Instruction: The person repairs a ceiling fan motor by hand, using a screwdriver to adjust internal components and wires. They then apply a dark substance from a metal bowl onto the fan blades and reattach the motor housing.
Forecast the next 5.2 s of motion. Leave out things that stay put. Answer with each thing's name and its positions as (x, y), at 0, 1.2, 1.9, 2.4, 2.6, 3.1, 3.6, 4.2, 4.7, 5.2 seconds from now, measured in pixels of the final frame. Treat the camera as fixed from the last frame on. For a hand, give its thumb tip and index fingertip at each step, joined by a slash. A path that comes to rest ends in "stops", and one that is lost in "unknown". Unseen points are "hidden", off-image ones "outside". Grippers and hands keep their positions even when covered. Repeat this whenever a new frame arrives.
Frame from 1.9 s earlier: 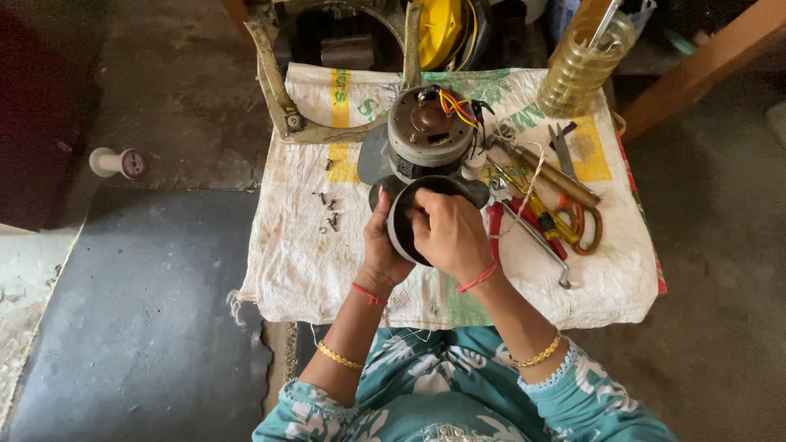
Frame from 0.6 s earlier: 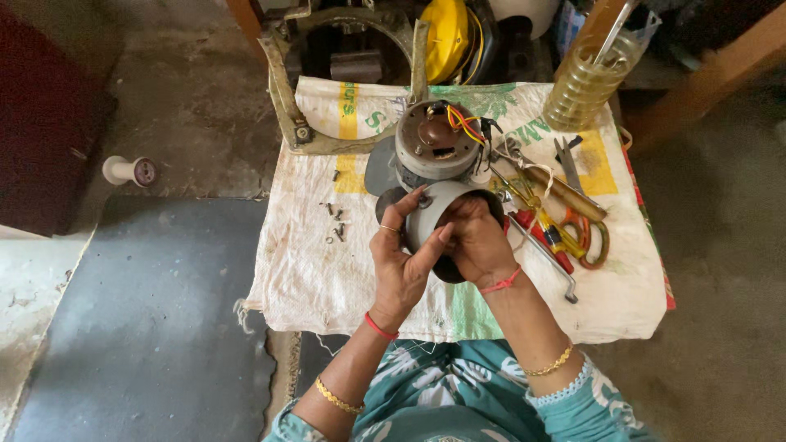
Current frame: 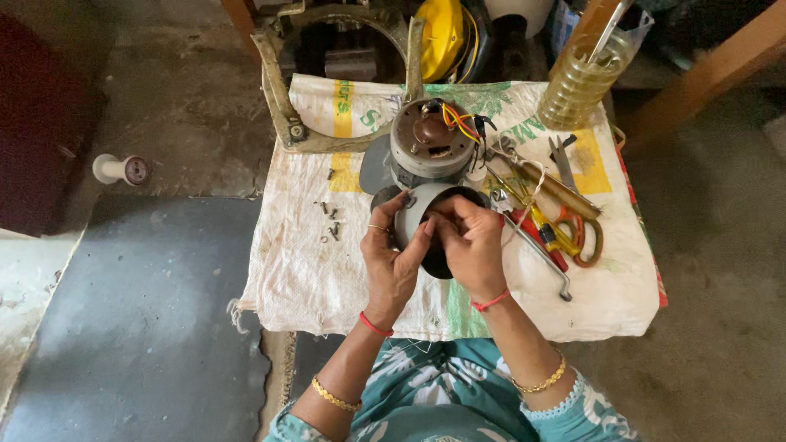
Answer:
grey cup-shaped motor cover: (435, 221) (437, 230) (434, 236) (435, 234) (444, 237) (441, 229) (449, 246) (432, 247) (439, 243) (440, 213)
twisted white wire: (532, 199) (516, 200) (509, 213) (395, 198) (376, 208) (373, 215) (418, 223) (467, 232) (486, 204) (492, 162)
white cylindrical capacitor: hidden hidden hidden hidden hidden hidden hidden (476, 187) (451, 209) (452, 204)
left hand: (428, 224)/(408, 197) (417, 213)/(414, 201) (418, 207)/(414, 211) (338, 168)/(352, 177) (282, 161)/(303, 169) (253, 182)/(235, 180) (436, 267)/(435, 196) (407, 260)/(422, 226) (422, 256)/(422, 212) (455, 260)/(412, 174)
right hand: (434, 219)/(429, 221) (431, 228)/(433, 237) (408, 289)/(439, 179) (423, 275)/(439, 185) (430, 279)/(445, 186) (444, 278)/(435, 168) (444, 273)/(419, 171) (466, 206)/(471, 174) (456, 193)/(456, 192) (491, 174)/(474, 194)

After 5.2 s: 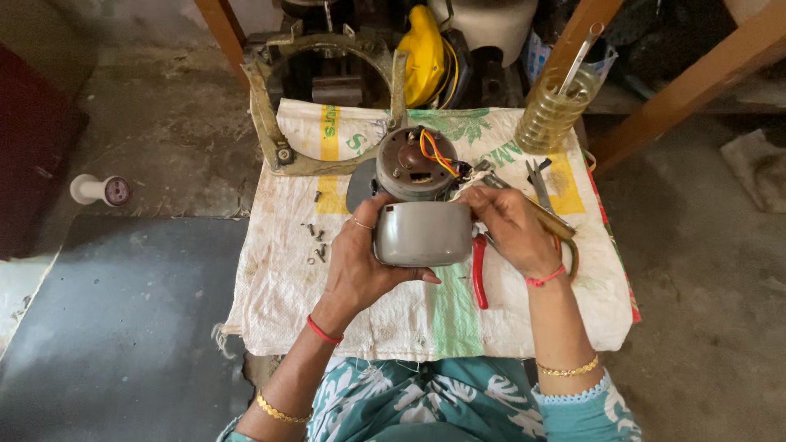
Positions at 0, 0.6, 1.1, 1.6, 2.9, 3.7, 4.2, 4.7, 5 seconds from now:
grey cup-shaped motor cover: (422, 232) (429, 242) (431, 214) (437, 206) (460, 168) (426, 137) (415, 153) stops
twisted white wire: (470, 183) (465, 197) (458, 162) (456, 156) (364, 215) (333, 195) (391, 237) stops
left hand: (437, 277)/(395, 195) (424, 269)/(405, 207) (449, 259)/(399, 184) (459, 248)/(404, 173) (335, 227)/(313, 221) (301, 215)/(283, 230) (366, 209)/(344, 179) (380, 177)/(374, 159) (426, 202)/(349, 102)
right hand: (469, 194)/(454, 212) (497, 184)/(484, 186) (485, 234)/(480, 149) (416, 239)/(495, 179) (447, 224)/(492, 122) (427, 162)/(433, 88) (407, 165)/(421, 100) (476, 110)/(446, 105) (468, 169)/(465, 143)

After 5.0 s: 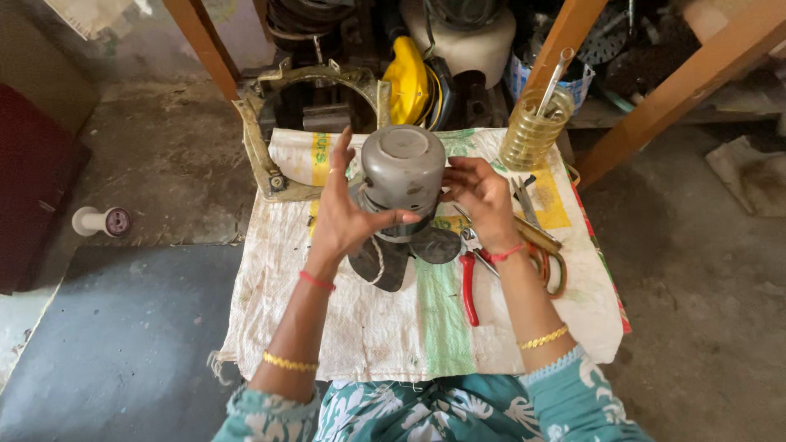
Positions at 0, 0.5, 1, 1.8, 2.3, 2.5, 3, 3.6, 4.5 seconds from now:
left hand: (414, 219)/(340, 129) (427, 184)/(379, 122) (427, 196)/(382, 120) (421, 201)/(388, 119) (348, 162)/(354, 142) (355, 192)/(362, 174) (383, 233)/(358, 187) (419, 233)/(355, 173) (407, 239)/(380, 167)
right hand: (455, 187)/(451, 163) (452, 197)/(451, 192) (444, 187)/(445, 182) (463, 193)/(453, 185) (414, 184)/(423, 131) (408, 191)/(413, 134) (413, 196)/(400, 131) (428, 207)/(393, 125) (420, 208)/(389, 125)

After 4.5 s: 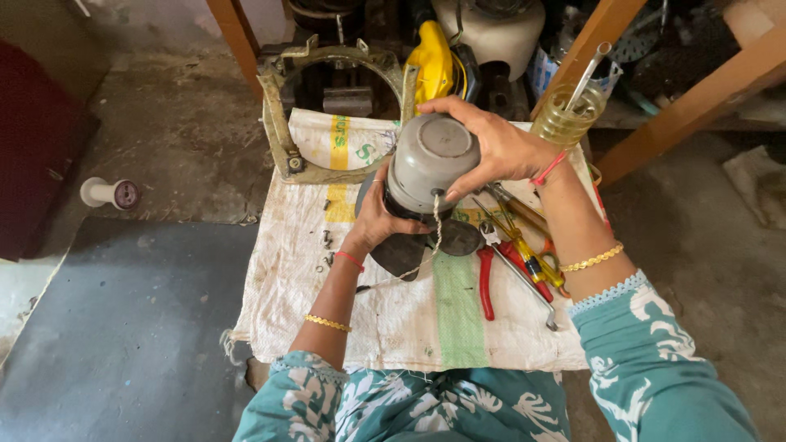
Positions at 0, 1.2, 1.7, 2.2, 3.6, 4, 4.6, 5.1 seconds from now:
twisted white wire: (437, 239) (419, 241) (415, 244) (412, 240) (403, 236) (402, 233) (391, 232) (380, 192)
left hand: (427, 231)/(401, 154) (411, 205)/(401, 206) (409, 207)/(398, 207) (386, 194)/(383, 198) (370, 177)/(371, 178) (377, 169)/(373, 170) (360, 156)/(368, 166) (454, 234)/(367, 165)
right hand: (448, 200)/(421, 110) (441, 194)/(424, 104) (441, 195)/(421, 106) (502, 124)/(462, 97) (429, 189)/(447, 111) (451, 176)/(454, 115) (438, 197)/(442, 120) (425, 196)/(434, 111)

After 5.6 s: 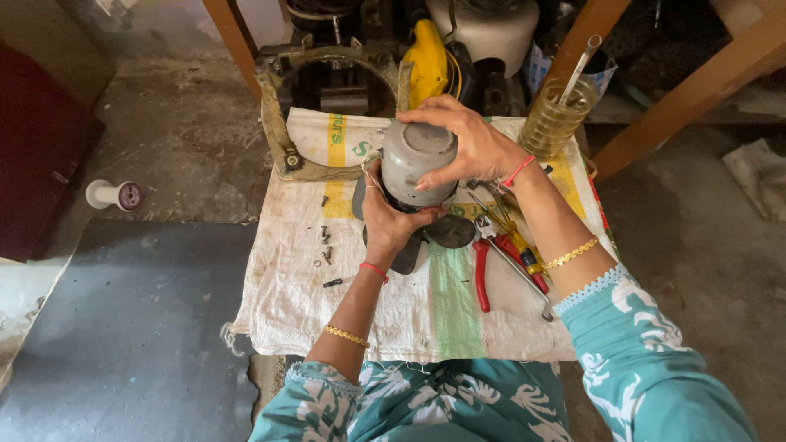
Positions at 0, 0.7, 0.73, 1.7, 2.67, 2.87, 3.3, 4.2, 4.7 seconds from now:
left hand: (446, 210)/(391, 159) (445, 213)/(391, 158) (445, 213)/(391, 158) (444, 213)/(388, 157) (446, 213)/(383, 158) (447, 212)/(384, 159) (446, 211)/(382, 159) (445, 215)/(385, 161) (450, 218)/(375, 166)
right hand: (424, 192)/(403, 119) (420, 193)/(400, 122) (420, 193)/(400, 122) (421, 184)/(405, 102) (393, 175)/(374, 100) (411, 197)/(385, 131) (405, 189)/(386, 128) (414, 192)/(379, 132) (499, 159)/(491, 140)

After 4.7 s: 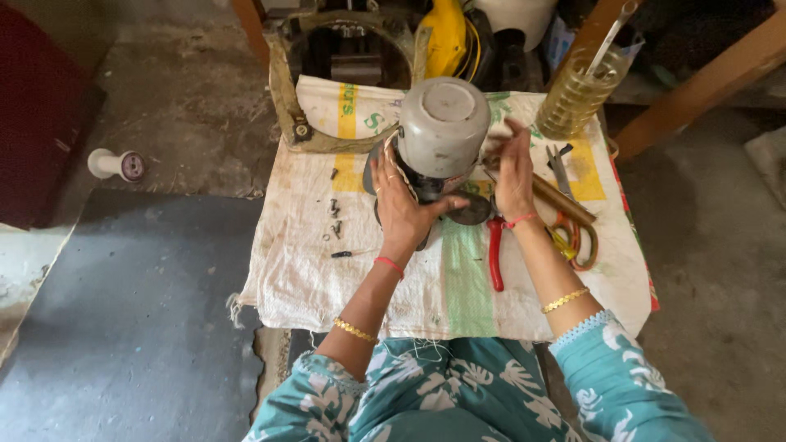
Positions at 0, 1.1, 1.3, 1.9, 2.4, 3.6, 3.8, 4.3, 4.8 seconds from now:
small metal screw: hidden hidden hidden hidden hidden hidden (355, 210) (380, 213) (318, 216)
left hand: (461, 200)/(385, 145) (348, 225)/(339, 206) (348, 224)/(334, 200) (350, 228)/(349, 215) (348, 228)/(342, 201) (353, 217)/(345, 202) (360, 212)/(355, 203) (387, 219)/(375, 196) (319, 220)/(317, 213)
right hand: (513, 140)/(505, 121) (473, 183)/(477, 179) stops

